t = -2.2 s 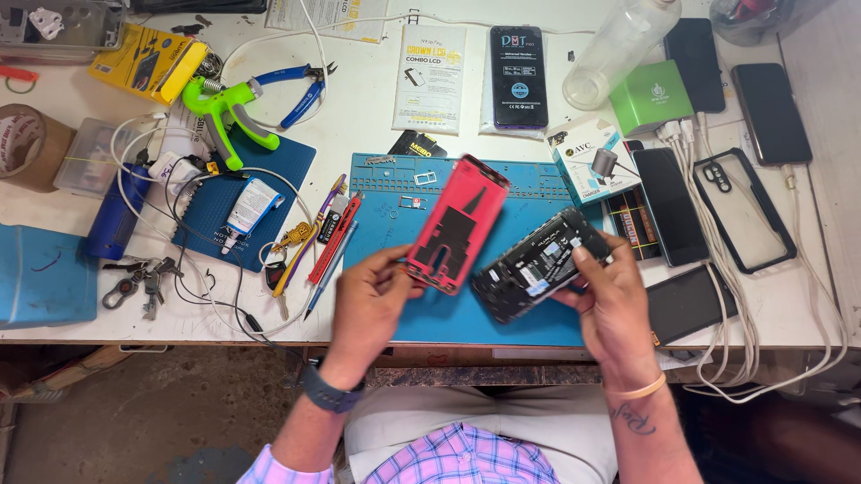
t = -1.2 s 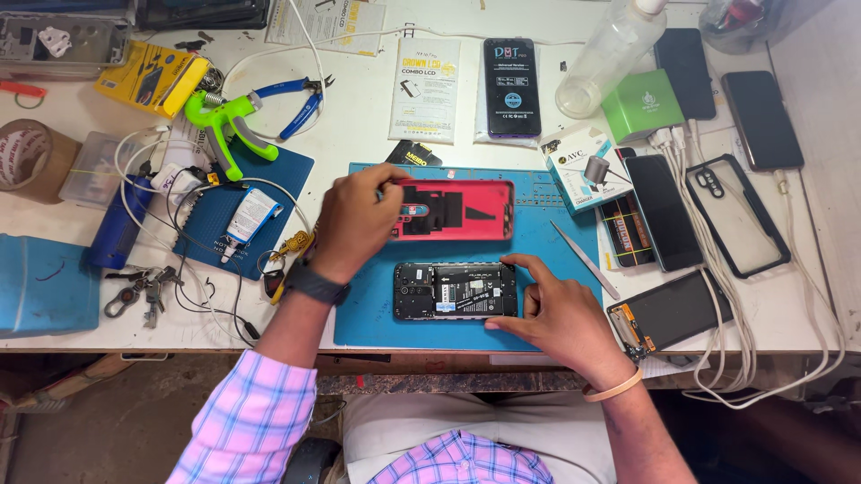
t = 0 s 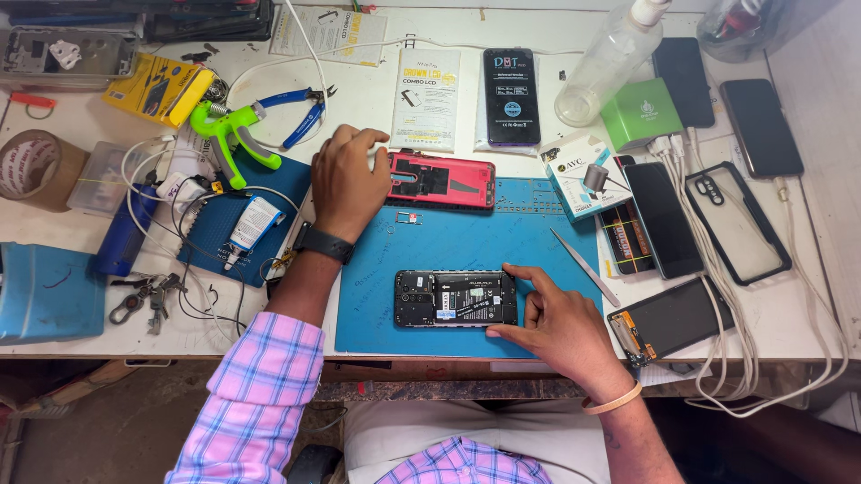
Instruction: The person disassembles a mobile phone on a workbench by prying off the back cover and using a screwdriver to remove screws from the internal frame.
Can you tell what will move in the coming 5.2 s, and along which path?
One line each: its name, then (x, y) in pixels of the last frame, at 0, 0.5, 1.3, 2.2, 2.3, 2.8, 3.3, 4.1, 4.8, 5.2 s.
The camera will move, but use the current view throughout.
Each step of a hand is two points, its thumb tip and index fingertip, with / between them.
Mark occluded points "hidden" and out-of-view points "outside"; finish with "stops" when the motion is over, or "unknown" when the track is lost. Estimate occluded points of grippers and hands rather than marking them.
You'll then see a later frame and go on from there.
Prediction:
blue precision screwdriver: hidden (338, 264) (401, 249) (445, 252) (462, 253) (449, 247) hidden hidden (447, 250) (453, 247)
left hand: (380, 148)/(382, 140) (347, 281)/(324, 281) (427, 262)/(381, 202) (446, 262)/(457, 224) (448, 265)/(468, 231) (462, 251)/(463, 216) (467, 258)/(481, 222) (467, 254)/(479, 215) (470, 246)/(470, 209) (461, 249)/(473, 215)
right hand: (491, 337)/(508, 271) (481, 330)/(489, 267) (475, 318)/(471, 271) (474, 317)/(469, 274) (475, 318)/(469, 273) (472, 318)/(469, 274) (474, 319)/(471, 275) (467, 282)/(468, 260) stops

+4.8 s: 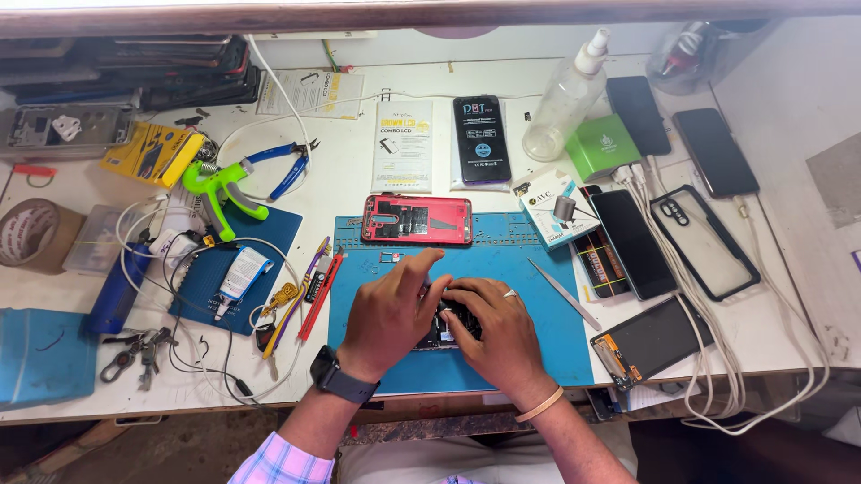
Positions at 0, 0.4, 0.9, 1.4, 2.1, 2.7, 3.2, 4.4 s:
blue precision screwdriver: (425, 286) (430, 283) (428, 288) (390, 274) (346, 302) (346, 304) (348, 306) (511, 337)
left hand: (446, 281)/(442, 247) (438, 285)/(445, 253) (442, 286)/(440, 253) (405, 271)/(367, 241) (356, 295)/(313, 276) (355, 294)/(311, 275) (355, 295)/(305, 271) (414, 300)/(431, 303)
right hand: (445, 316)/(447, 295) (447, 317)/(448, 294) (447, 316)/(447, 294) (445, 299)/(445, 291) (457, 228)/(453, 218) (438, 317)/(442, 308) (445, 221)/(444, 214) (472, 343)/(480, 312)

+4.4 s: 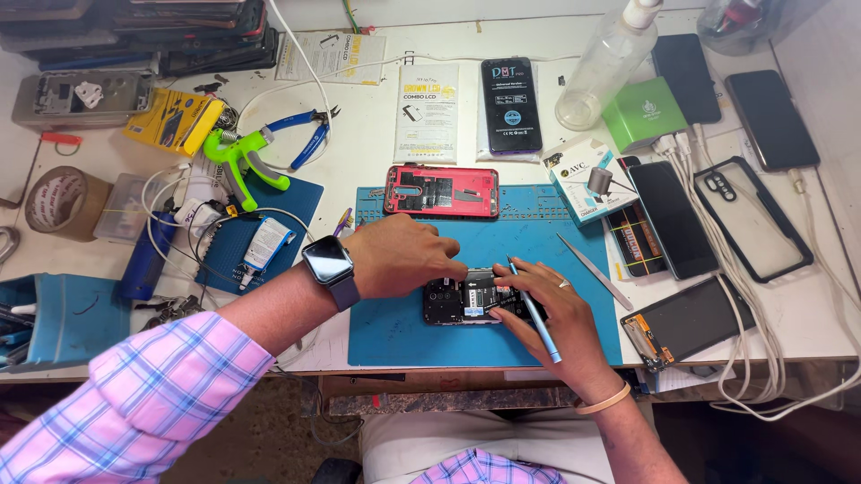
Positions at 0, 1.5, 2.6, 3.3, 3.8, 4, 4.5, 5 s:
blue precision screwdriver: (534, 312) (534, 313) (472, 352) (393, 267) (418, 261) (419, 259) (421, 253) (424, 249)
left hand: (435, 272)/(452, 275) (444, 274)/(469, 259) (468, 372)/(469, 347) (406, 275)/(372, 227) (424, 273)/(427, 235) (437, 266)/(434, 240) (444, 253)/(432, 223) (446, 252)/(431, 223)
right hand: (493, 316)/(502, 286) (494, 320)/(502, 288) (471, 379)/(477, 367) (477, 327)/(485, 272) stops

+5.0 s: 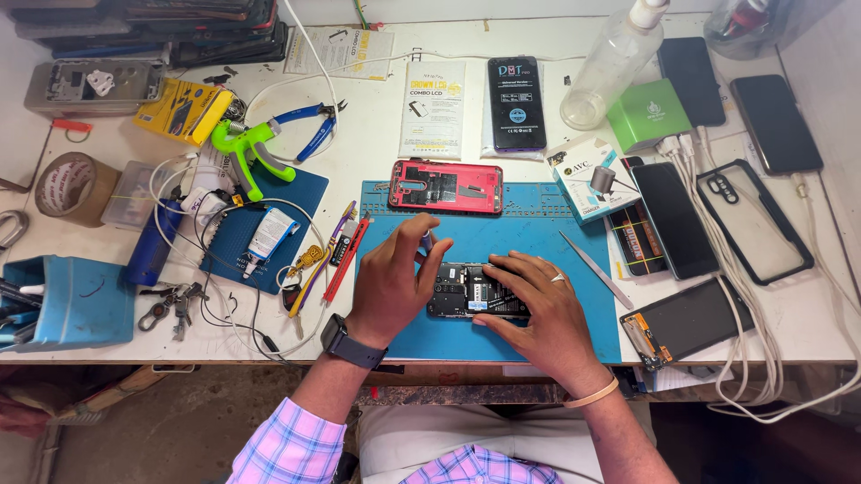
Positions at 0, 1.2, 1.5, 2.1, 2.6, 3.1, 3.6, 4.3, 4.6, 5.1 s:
blue precision screwdriver: (426, 242) (428, 239) (427, 239) (413, 242) (415, 244) (409, 239) (432, 241) (420, 244) (417, 241) (387, 246)
left hand: (448, 245)/(434, 216) (445, 245)/(444, 206) (446, 240)/(440, 205) (441, 242)/(426, 212) (428, 252)/(426, 219) (440, 239)/(420, 210) (442, 250)/(442, 217) (443, 245)/(430, 210) (445, 241)/(427, 205) (400, 236)/(358, 210)
right hand: (476, 322)/(486, 269) (475, 322)/(487, 269) (476, 321)/(486, 268) (475, 324)/(494, 258) (524, 329)/(558, 241) (524, 327)/(557, 240) (525, 326)/(560, 240) (522, 327)/(557, 241) (524, 326)/(558, 243) (518, 301)/(525, 262)

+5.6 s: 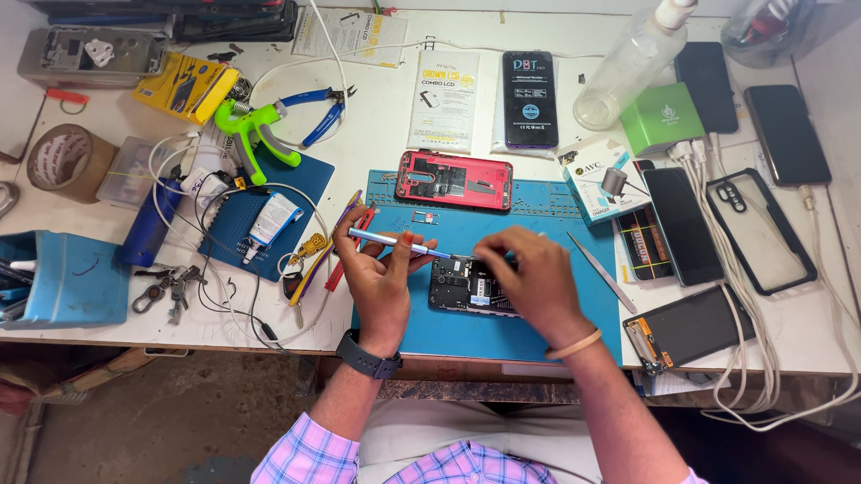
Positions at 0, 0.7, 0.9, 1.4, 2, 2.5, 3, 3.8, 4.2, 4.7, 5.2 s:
blue precision screwdriver: (400, 245) (422, 240) (426, 239) (444, 246) (451, 232) (445, 236) (458, 234) (449, 230) (408, 243) (402, 236) (392, 234)
left hand: (409, 234)/(368, 205) (443, 244)/(410, 197) (449, 242)/(423, 194) (472, 238)/(460, 212) (470, 239)/(462, 205) (465, 237)/(459, 202) (465, 245)/(474, 211) (463, 239)/(457, 204) (422, 235)/(378, 202) (416, 227)/(367, 192) (401, 230)/(343, 192)
right hand: (478, 252)/(483, 249) (531, 324)/(553, 259) (532, 325)/(554, 259) (529, 326)/(551, 261) (526, 326)/(549, 261) (528, 327)/(550, 259) (528, 327)/(562, 250) (527, 326)/(562, 249) (521, 283)/(527, 262) (503, 242)/(505, 239) (529, 241)/(524, 216)

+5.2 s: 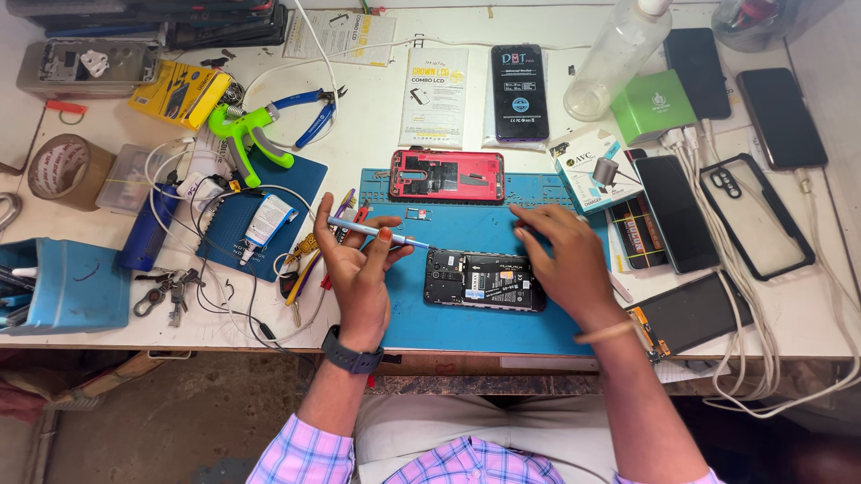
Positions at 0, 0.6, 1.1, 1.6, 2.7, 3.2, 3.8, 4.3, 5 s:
blue precision screwdriver: (379, 234) (425, 257) (434, 253) (427, 241) hidden (424, 246) (425, 249) (447, 247) (434, 244)
left hand: (387, 230)/(330, 194) (434, 262)/(433, 221) (443, 256)/(447, 219) (437, 256)/(425, 209) (427, 265)/(423, 261) (446, 251)/(442, 224) (446, 253)/(430, 202) (449, 257)/(451, 224) (449, 253)/(444, 215)
right hand: (517, 236)/(511, 212) (519, 321)/(541, 248) (516, 321)/(538, 251) (519, 323)/(541, 251) (518, 324)/(543, 251) stops

